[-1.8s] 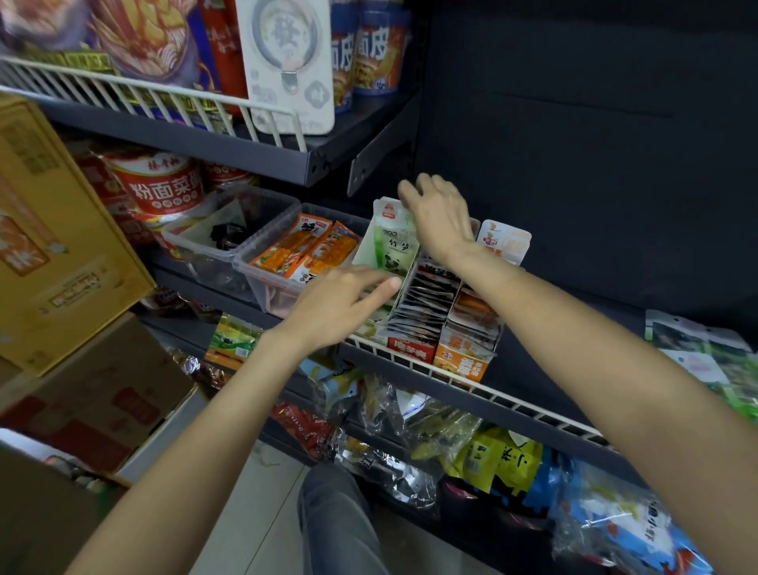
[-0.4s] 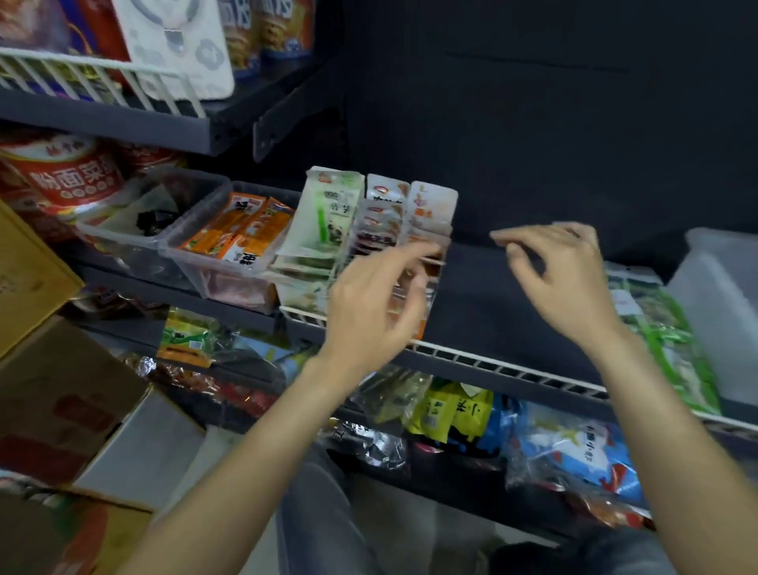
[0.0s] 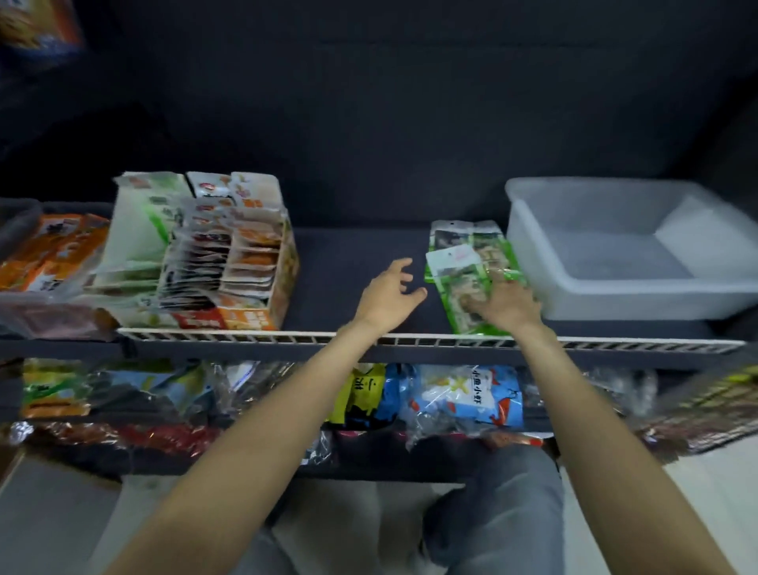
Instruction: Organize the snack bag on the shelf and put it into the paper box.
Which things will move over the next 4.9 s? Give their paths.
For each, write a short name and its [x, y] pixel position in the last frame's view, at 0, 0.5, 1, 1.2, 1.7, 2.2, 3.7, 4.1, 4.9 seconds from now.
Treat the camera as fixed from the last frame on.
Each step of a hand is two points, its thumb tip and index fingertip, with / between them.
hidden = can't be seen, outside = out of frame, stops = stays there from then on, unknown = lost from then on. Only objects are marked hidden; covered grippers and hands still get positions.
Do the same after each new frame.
green panda snack bag: [459, 286] [447, 279] [383, 279] [380, 280] [362, 284] [370, 278] [125, 221] [138, 267] hidden
green panda snack bag: [449, 239] [449, 239] [441, 248] [438, 249] [404, 267] [411, 263] [142, 124] [98, 137] [124, 217]
left hand: [427, 286]/[412, 256] [476, 308]/[425, 281] [403, 292]/[376, 283] [396, 297]/[368, 271] [362, 289]/[353, 286] [356, 285]/[357, 280] [117, 227]/[112, 257] [113, 249]/[119, 246] [116, 250]/[129, 242]
right hand: [463, 299]/[495, 272] [485, 276]/[472, 264] [441, 254]/[455, 248] [411, 254]/[444, 245] [405, 283]/[419, 256] [427, 270]/[427, 261] [204, 126]/[199, 134] [149, 136]/[155, 146] [175, 162]/[174, 157]

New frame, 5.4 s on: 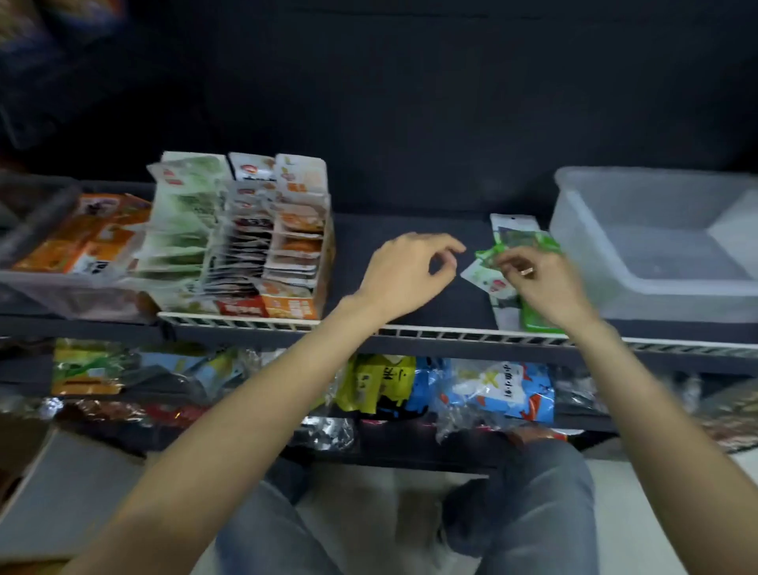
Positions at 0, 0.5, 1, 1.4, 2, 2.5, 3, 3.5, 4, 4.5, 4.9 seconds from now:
green panda snack bag: [500, 272] [501, 267] [463, 263] [448, 286] [447, 263] [437, 279] [243, 207] outside outside [103, 152] [139, 165]
green panda snack bag: [519, 239] [525, 257] [524, 264] [516, 256] [514, 243] [480, 246] [412, 164] [157, 118] [180, 190] [119, 198] hidden
left hand: [451, 259]/[463, 247] [493, 292]/[485, 273] [468, 292]/[437, 259] [451, 299]/[424, 261] [408, 246]/[409, 236] [423, 285]/[395, 250] [214, 191]/[205, 176] outside/[0, 261] outside [104, 178]/[89, 134] [157, 245]/[160, 232]
right hand: [503, 270]/[492, 261] [523, 269]/[522, 256] [517, 278]/[537, 257] [555, 262]/[548, 238] [519, 251]/[523, 243] [486, 249]/[488, 244] [413, 174]/[425, 165] [175, 146]/[180, 145] [184, 204]/[197, 191] [168, 156]/[158, 143] [173, 179]/[200, 170]

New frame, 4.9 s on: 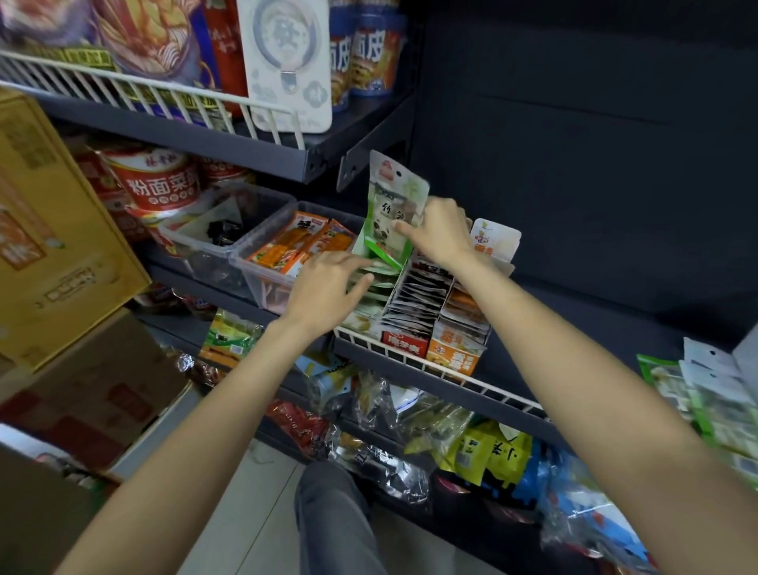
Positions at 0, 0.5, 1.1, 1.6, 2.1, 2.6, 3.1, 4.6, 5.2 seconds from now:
green panda snack bag: [392, 211] [386, 229] [436, 245] hidden hidden hidden hidden hidden hidden
green panda snack bag: [666, 385] [666, 385] [666, 385] [665, 399] [637, 395] [636, 379] [602, 297] [347, 229] [491, 162]
green panda snack bag: [725, 413] [725, 413] [721, 409] [718, 406] [729, 398] [730, 382] [683, 328] [394, 222] hidden
left hand: [369, 273]/[369, 261] [349, 272]/[360, 268] [573, 342]/[576, 332] [677, 428]/[667, 380] [594, 382]/[640, 384] [636, 394]/[651, 391] [579, 280]/[586, 277] [336, 224]/[332, 211] [394, 236]/[392, 194]
right hand: [393, 221]/[410, 217] [390, 234]/[386, 224] [654, 335]/[643, 316] [683, 434]/[706, 406] outside/[752, 395] outside [687, 335]/[693, 317] [405, 235]/[405, 224] [464, 198]/[461, 209]

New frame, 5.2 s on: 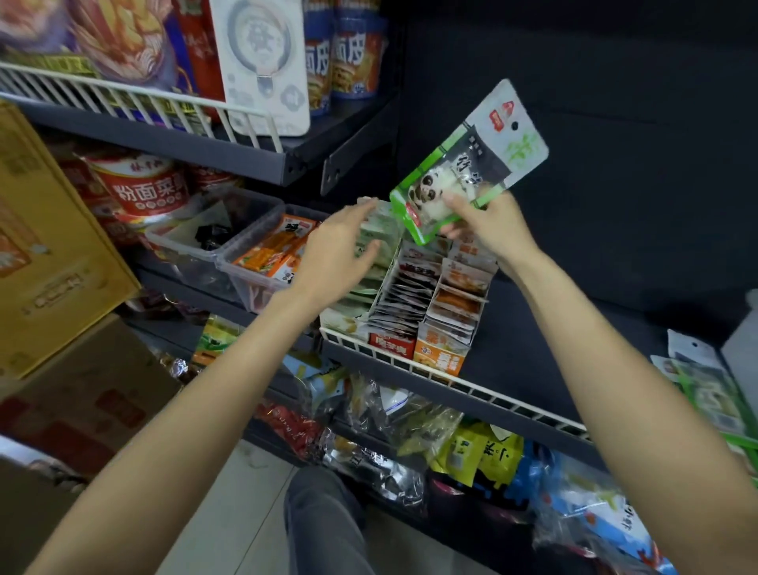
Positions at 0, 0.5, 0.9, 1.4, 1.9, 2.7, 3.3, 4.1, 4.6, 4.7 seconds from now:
green panda snack bag: [468, 162] [386, 164] [373, 218] [373, 218] [404, 230] hidden hidden hidden hidden hidden
green panda snack bag: [675, 375] hidden hidden hidden hidden [624, 410] [598, 368] [547, 261] [361, 238] [362, 233]
green panda snack bag: [707, 379] [707, 379] [707, 379] [707, 379] [707, 379] [622, 357] [656, 354] [601, 403] [585, 230] [555, 209]
left hand: [376, 237]/[374, 196] [364, 243]/[377, 215] [346, 246]/[358, 248] [353, 250]/[365, 238] [516, 271]/[527, 261] [642, 427]/[593, 356] [596, 380]/[563, 348] [515, 292]/[499, 278] [364, 247]/[353, 234] [357, 253]/[347, 240]
right hand: [445, 199]/[443, 210] [395, 180]/[403, 203] [382, 214]/[377, 213] [391, 209]/[388, 196] [614, 309]/[604, 291] [618, 367]/[636, 361] [696, 378]/[692, 370] [634, 408]/[621, 374] [586, 250]/[601, 234] [556, 224]/[567, 206]

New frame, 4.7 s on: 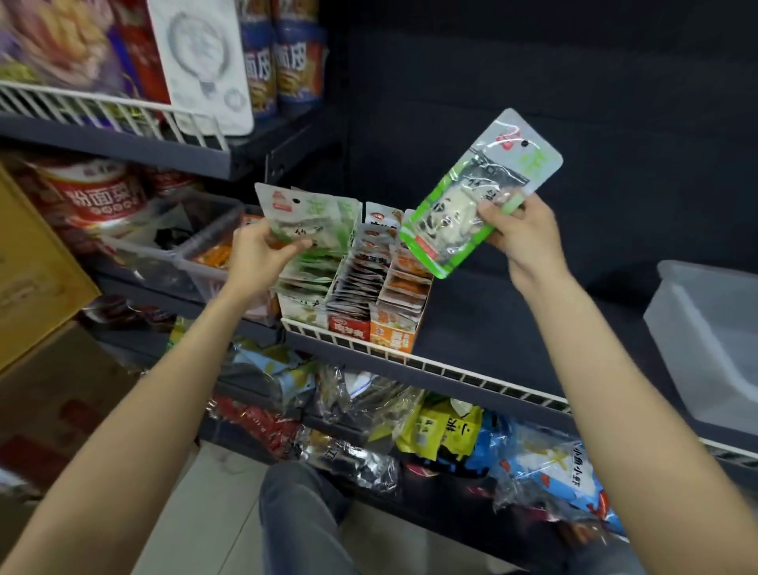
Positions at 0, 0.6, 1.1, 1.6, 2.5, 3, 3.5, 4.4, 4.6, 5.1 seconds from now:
green panda snack bag: [310, 223] [341, 234] [316, 235] hidden hidden hidden hidden hidden hidden hidden
green panda snack bag: [480, 193] [411, 193] [378, 162] [368, 165] [389, 164] [324, 200] [326, 225] [326, 213] stops
bunch of orange and white snack packets: [404, 288] [404, 288] [404, 288] [404, 288] [404, 288] [404, 288] [404, 288] [404, 288] [404, 288] [411, 271]
left hand: [307, 242]/[299, 231] [314, 250]/[313, 245] [291, 253]/[294, 247] [287, 249]/[307, 234] [335, 262]/[327, 210] [326, 281]/[318, 246] [307, 262]/[313, 230] [395, 321]/[409, 287] [423, 323]/[416, 291] [402, 289]/[416, 267]
right hand: [476, 205]/[484, 189] [407, 205]/[418, 188] [373, 184]/[384, 165] [367, 188]/[376, 171] [387, 186]/[397, 168] [332, 213]/[335, 202] [347, 214]/[334, 215] [441, 276]/[451, 235] [415, 268]/[425, 211] [429, 241]/[424, 224]

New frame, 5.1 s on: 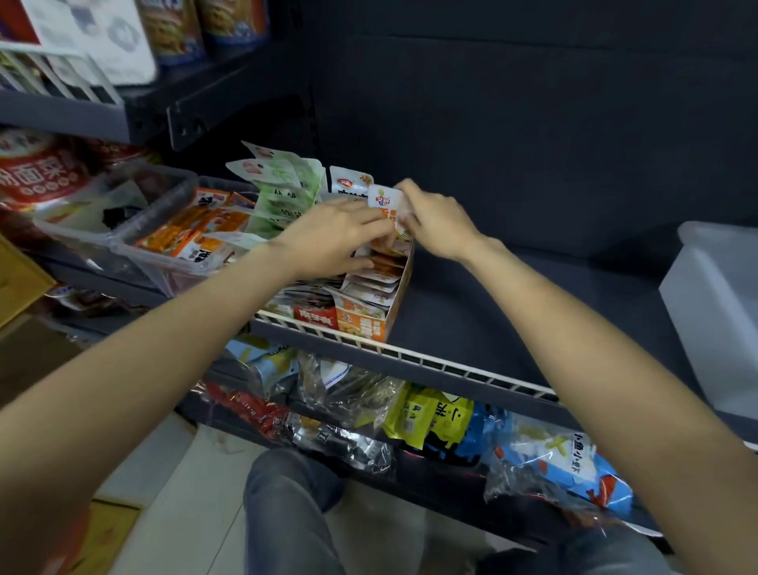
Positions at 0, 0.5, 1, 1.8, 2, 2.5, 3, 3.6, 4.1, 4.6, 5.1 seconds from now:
bunch of orange and white snack packets: [384, 247] [384, 250] [384, 246] [382, 252] [378, 257] [375, 257] [378, 252] [375, 255] [370, 263] [377, 264] [376, 260]
left hand: [370, 270]/[385, 243] [378, 243]/[378, 237] [373, 297]/[377, 256] [384, 241]/[377, 235] [376, 239]/[381, 219] [379, 245]/[369, 199] [356, 302]/[379, 285] [357, 316]/[385, 277] [357, 247]/[352, 232] [370, 269]/[359, 251] [370, 273]/[369, 231]
right hand: [402, 211]/[396, 190] [400, 196]/[392, 192] [401, 210]/[394, 187] [399, 214]/[385, 191] [392, 208]/[386, 213] [385, 252]/[375, 193] [385, 251]/[380, 195] [385, 251]/[380, 195] [387, 245]/[379, 208] [390, 240]/[400, 240] [386, 237]/[393, 216]

